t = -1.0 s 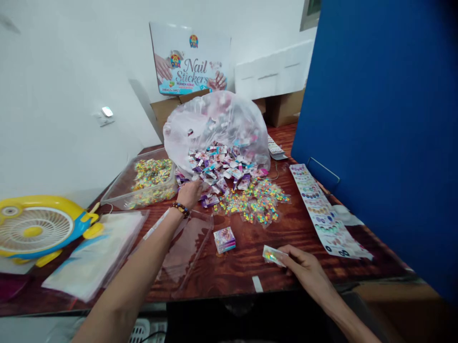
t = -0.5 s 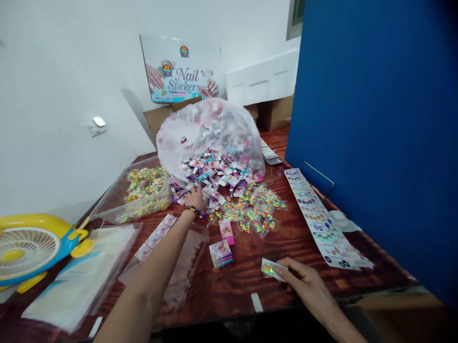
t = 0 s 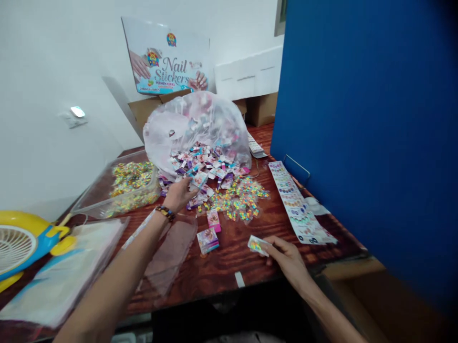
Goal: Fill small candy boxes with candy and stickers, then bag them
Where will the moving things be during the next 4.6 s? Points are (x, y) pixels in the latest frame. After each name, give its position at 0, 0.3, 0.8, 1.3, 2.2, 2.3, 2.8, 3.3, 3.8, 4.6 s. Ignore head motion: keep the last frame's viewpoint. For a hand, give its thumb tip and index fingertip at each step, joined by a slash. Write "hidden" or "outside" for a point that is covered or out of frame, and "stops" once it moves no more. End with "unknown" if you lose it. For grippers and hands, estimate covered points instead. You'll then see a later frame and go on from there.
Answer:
folded sticker sheet with candy packet: (258, 246) (279, 245) (280, 254) (259, 249) (255, 262) (257, 265) (255, 263) (254, 263) hidden hidden
small blue candy box: (198, 178) (258, 257) (255, 234) (244, 257) (246, 269) (247, 271) (246, 266) (247, 268) (247, 268) (248, 276)
left hand: (196, 191)/(193, 182) (245, 249)/(257, 241) (259, 247)/(250, 225) (241, 268)/(243, 250) (239, 280)/(243, 261) (239, 283)/(243, 265) (239, 276)/(243, 258) (242, 279)/(243, 259) (245, 279)/(245, 260) (248, 283)/(242, 260)
right hand: (261, 243)/(260, 248) (282, 244)/(281, 246) (282, 251)/(281, 254) (261, 245)/(262, 251) (258, 256)/(260, 263) (258, 260)/(260, 266) (254, 263)/(252, 265) (252, 262)/(255, 260) (252, 263)/(245, 267) (258, 271)/(250, 260)

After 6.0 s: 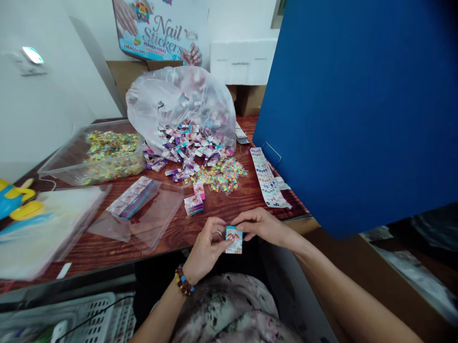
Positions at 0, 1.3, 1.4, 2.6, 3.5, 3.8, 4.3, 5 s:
small blue candy box: (234, 240) (233, 245) (233, 244) (231, 245) (201, 220) stops
nail sticker sheet: hidden hidden hidden hidden (273, 196) (273, 196) (267, 192) (235, 217)
left hand: (233, 240)/(225, 227) (232, 245)/(232, 231) (232, 244)/(232, 230) (232, 244)/(227, 236) (199, 227)/(198, 215) (198, 227)/(194, 216) (198, 229)/(194, 219) (229, 205)/(229, 210)
right hand: (235, 227)/(230, 226) (238, 232)/(230, 237) (238, 233)/(228, 237) (235, 238)/(233, 239) (268, 170)/(262, 167) (262, 173)/(258, 170) (267, 173)/(262, 173) (243, 212)/(235, 212)

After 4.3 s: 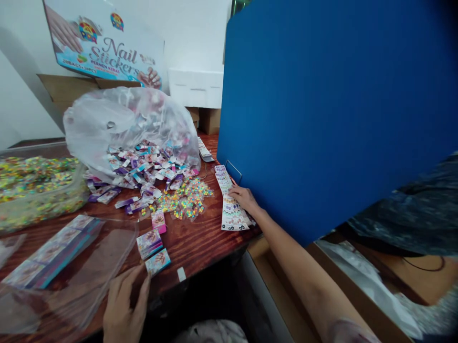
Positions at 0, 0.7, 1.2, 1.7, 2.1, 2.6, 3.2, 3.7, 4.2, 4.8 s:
nail sticker sheet: (233, 213) (194, 256) (197, 255) (195, 260) (187, 261) (186, 264) (191, 264) (188, 262) (191, 260) (198, 247)
clear packet of colorful candy: hidden hidden hidden hidden hidden (198, 219) (194, 259) (190, 260) (192, 259) (198, 248)
left hand: (152, 280)/(148, 265) (187, 242)/(190, 245) (195, 257)/(196, 254) (189, 257)/(191, 248) (183, 259)/(183, 256) (183, 262)/(182, 257) (188, 257)/(188, 254) (190, 259)/(186, 256) (186, 260)/(187, 250) (162, 208)/(156, 200)
right hand: (231, 193)/(227, 193) (201, 249)/(194, 249) (198, 238)/(198, 242) (194, 255)/(196, 257) (195, 220)/(195, 224) (205, 223)/(204, 224) (200, 257)/(196, 259) (196, 254)/(195, 250) (193, 256)/(198, 255) (198, 245)/(205, 247)

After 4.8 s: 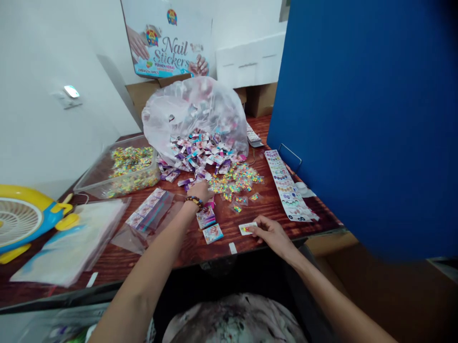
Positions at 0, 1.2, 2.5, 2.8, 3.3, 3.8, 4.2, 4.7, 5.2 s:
small pink candy box: (210, 202) (244, 241) (239, 239) (235, 236) (240, 242) (240, 249) (244, 255) stops
left hand: (213, 190)/(208, 182) (241, 251)/(242, 234) (235, 246)/(235, 230) (237, 246)/(234, 230) (240, 248)/(237, 233) (242, 254)/(238, 238) (245, 256)/(237, 241) (247, 261)/(239, 244) (249, 261)/(244, 239)
right hand: (249, 227)/(255, 230) (257, 227)/(257, 228) (246, 232)/(247, 232) (243, 236)/(239, 236) (248, 234)/(245, 230) (245, 242)/(241, 243) (246, 238)/(246, 241) (247, 245)/(243, 246) (252, 249)/(242, 243)

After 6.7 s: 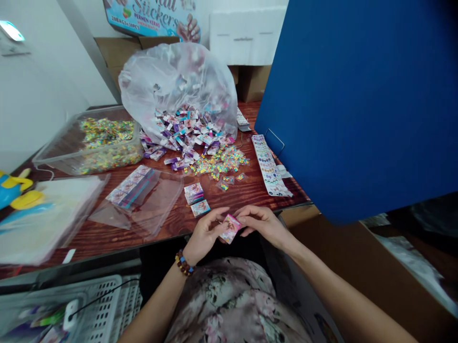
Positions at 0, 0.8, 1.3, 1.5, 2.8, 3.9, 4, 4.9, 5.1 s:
small pink candy box: (230, 229) (226, 227) (227, 230) (223, 225) (202, 206) (199, 203) stops
nail sticker sheet: hidden hidden hidden hidden (280, 184) (232, 205) (228, 206) (230, 210) (229, 211)
left hand: (230, 223)/(232, 211) (224, 219)/(231, 217) (227, 221)/(233, 222) (220, 216)/(226, 215) (196, 215)/(191, 201) (226, 189)/(227, 193) (229, 196)/(228, 194) (226, 204)/(227, 200) (227, 207)/(225, 205)
right hand: (239, 219)/(237, 222) (232, 226)/(233, 224) (233, 224)/(235, 225) (228, 216)/(230, 216) unknown

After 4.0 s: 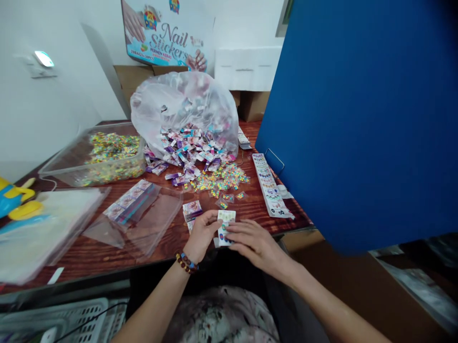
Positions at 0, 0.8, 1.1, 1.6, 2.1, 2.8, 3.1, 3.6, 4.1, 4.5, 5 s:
nail sticker sheet: (226, 228) (228, 232) (227, 233) (222, 232) (223, 236) (229, 209) (237, 213) (237, 212) (224, 222) (218, 231) (219, 234)
clear packet of colorful candy: (223, 205) (223, 205) (223, 205) (228, 209) (225, 237) (229, 208) (236, 211) (236, 211) (223, 223) (215, 233) hidden
small purple candy box: hidden hidden hidden hidden hidden hidden hidden (186, 172) (207, 229) (201, 229) (209, 239)
left hand: (227, 218)/(227, 215) (224, 226)/(226, 221) (225, 230)/(223, 226) (220, 229)/(218, 226) (223, 231)/(221, 228) (203, 193)/(206, 189) (181, 166)/(179, 163) (182, 184)/(182, 172) (207, 240)/(208, 220) (201, 239)/(200, 221) (206, 245)/(212, 228)
right hand: (234, 245)/(225, 237) (229, 227)/(230, 230) (227, 224)/(231, 230) (229, 209)/(232, 213) (225, 232)/(227, 230) (233, 206)/(233, 210) (240, 209)/(240, 213) (240, 207)/(241, 212) (228, 219)/(228, 222) (224, 230)/(221, 234) (218, 230)/(217, 233)

